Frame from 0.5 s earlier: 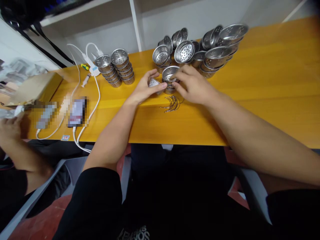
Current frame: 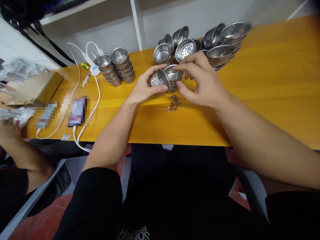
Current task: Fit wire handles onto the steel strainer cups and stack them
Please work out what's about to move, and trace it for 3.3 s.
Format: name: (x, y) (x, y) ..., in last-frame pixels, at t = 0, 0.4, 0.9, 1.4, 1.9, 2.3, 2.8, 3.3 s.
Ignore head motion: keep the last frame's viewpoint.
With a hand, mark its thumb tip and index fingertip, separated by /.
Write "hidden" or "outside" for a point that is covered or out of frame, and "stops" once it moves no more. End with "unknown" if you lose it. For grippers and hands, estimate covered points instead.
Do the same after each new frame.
perforated steel strainer cup: (160, 80) (162, 81) (162, 83) (160, 82) (149, 66) (164, 64) (173, 67) (173, 70)
left hand: (167, 87)/(166, 69) (166, 85)/(166, 81) (170, 92)/(166, 79) (166, 98)/(164, 80) (148, 66)/(145, 62) (169, 70)/(161, 55) (175, 75)/(170, 52) (175, 79)/(172, 64)
right hand: (170, 90)/(166, 74) (163, 103)/(162, 94) (164, 101)/(164, 90) (166, 96)/(169, 91) (170, 111)/(172, 105) (173, 81)/(172, 65) (176, 75)/(177, 70) (177, 76)/(173, 70)

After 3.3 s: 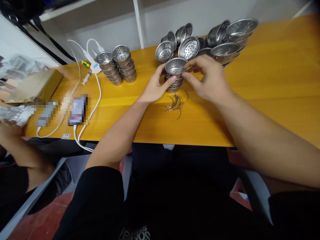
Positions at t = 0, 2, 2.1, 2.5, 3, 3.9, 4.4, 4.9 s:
perforated steel strainer cup: (175, 68) (144, 57) stops
stack of steel strainer cups: (174, 84) (147, 70) stops
perforated steel strainer cup: (225, 52) (225, 52) (225, 51) (225, 47) (171, 73) (171, 81) (166, 79) (166, 74)
left hand: (178, 77)/(175, 62) (162, 86)/(161, 79) (162, 86)/(161, 79) (164, 85)/(163, 78) (177, 90)/(172, 62) (176, 91)/(179, 70) (173, 90)/(172, 68) (173, 82)/(165, 65)
right hand: (180, 74)/(176, 68) (220, 50)/(216, 38) unknown

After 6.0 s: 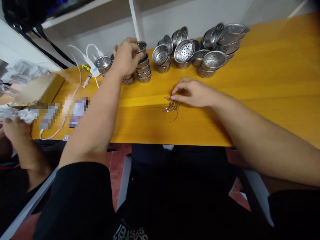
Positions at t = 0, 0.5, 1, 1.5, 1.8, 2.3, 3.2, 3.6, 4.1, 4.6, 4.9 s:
perforated steel strainer cup: (161, 55) (161, 55) (164, 59) (163, 55) (168, 60) (183, 60) (164, 76) (171, 81) (170, 82) (174, 81) (174, 82)
left hand: (144, 58)/(143, 58) (147, 62)/(137, 64) (171, 65)/(172, 57) (166, 75)/(170, 70) (173, 84)/(171, 78) (179, 82)/(183, 75) (171, 85)/(165, 64) (176, 92)/(176, 71) (174, 92)/(177, 71) (173, 91)/(180, 72) (175, 91)/(180, 73)
right hand: (169, 100)/(173, 98) (168, 100)/(172, 98) (169, 98)/(172, 97) (169, 98)/(172, 96) (171, 87)/(174, 88) (171, 94)/(175, 90) (176, 86)/(180, 69) (170, 93)/(166, 84) (169, 90)/(177, 88) (167, 89)/(177, 88) (170, 88)/(177, 88)

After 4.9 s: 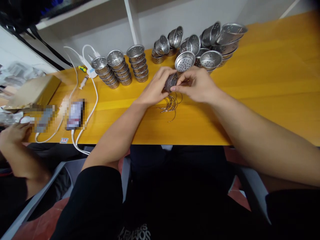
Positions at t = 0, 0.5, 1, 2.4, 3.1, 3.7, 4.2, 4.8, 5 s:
perforated steel strainer cup: (171, 82) (163, 80) (159, 80) (160, 81) hidden hidden hidden hidden (161, 83)
perforated steel strainer cup: (185, 61) (185, 61) (185, 61) (185, 63) (169, 77) (168, 78) (171, 78) (161, 72) (154, 71)
left hand: (173, 92)/(177, 73) (167, 88)/(161, 68) (163, 86)/(157, 72) (166, 87)/(162, 67) (173, 87)/(175, 63) (170, 84)/(175, 64) (175, 88)/(179, 66) (170, 82)/(163, 61) (164, 74)/(153, 59)
right hand: (168, 88)/(175, 88) (169, 95)/(174, 90) (172, 87)/(173, 79) (181, 70)/(185, 69) (166, 91)/(164, 84) (172, 79)/(174, 84) (174, 81)/(180, 81) (171, 81)/(179, 80) (166, 101)/(174, 95)

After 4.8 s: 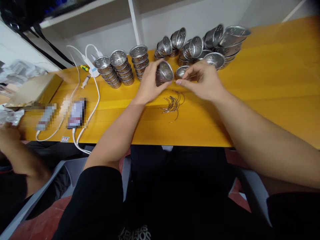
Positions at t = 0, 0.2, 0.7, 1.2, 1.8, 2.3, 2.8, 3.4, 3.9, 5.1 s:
perforated steel strainer cup: (164, 73) (157, 71) (161, 76) (162, 76) (165, 77) (165, 77) (167, 76) hidden hidden (167, 79)
perforated steel strainer cup: (182, 72) (182, 72) (182, 72) (182, 72) (182, 72) (182, 72) (183, 75) (175, 72) (171, 76) (162, 69)
left hand: (172, 83)/(165, 62) (166, 75)/(156, 60) (167, 84)/(158, 72) (168, 83)/(161, 74) (171, 85)/(165, 74) (171, 84)/(165, 74) (167, 85)/(165, 67) (177, 89)/(176, 62) (175, 88)/(176, 63) (166, 77)/(157, 55)
right hand: (174, 82)/(182, 81) (169, 101)/(176, 95) (170, 98)/(170, 89) (169, 96)/(171, 90) (169, 97)/(166, 83) (169, 98)/(166, 80) (178, 85)/(182, 74) (173, 83)/(175, 80) (171, 93)/(171, 84) (171, 99)/(174, 98)

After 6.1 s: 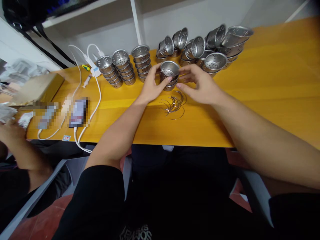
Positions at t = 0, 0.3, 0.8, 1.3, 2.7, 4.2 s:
perforated steel strainer cup: (170, 70) (170, 70) (170, 71) (170, 68) (170, 63) (170, 63)
nested steel strainer cups: (214, 63) (214, 63) (214, 63) (214, 63) (171, 76) (167, 80)
left hand: (169, 79)/(166, 62) (169, 80)/(165, 68) (169, 80)/(166, 68) (168, 79)/(159, 59) (181, 86)/(176, 62) (173, 92)/(172, 72)
right hand: (174, 86)/(171, 72) (174, 86)/(173, 73) (174, 89)/(173, 70) (175, 85)/(178, 62) (174, 92)/(175, 86) (176, 91)/(180, 86)

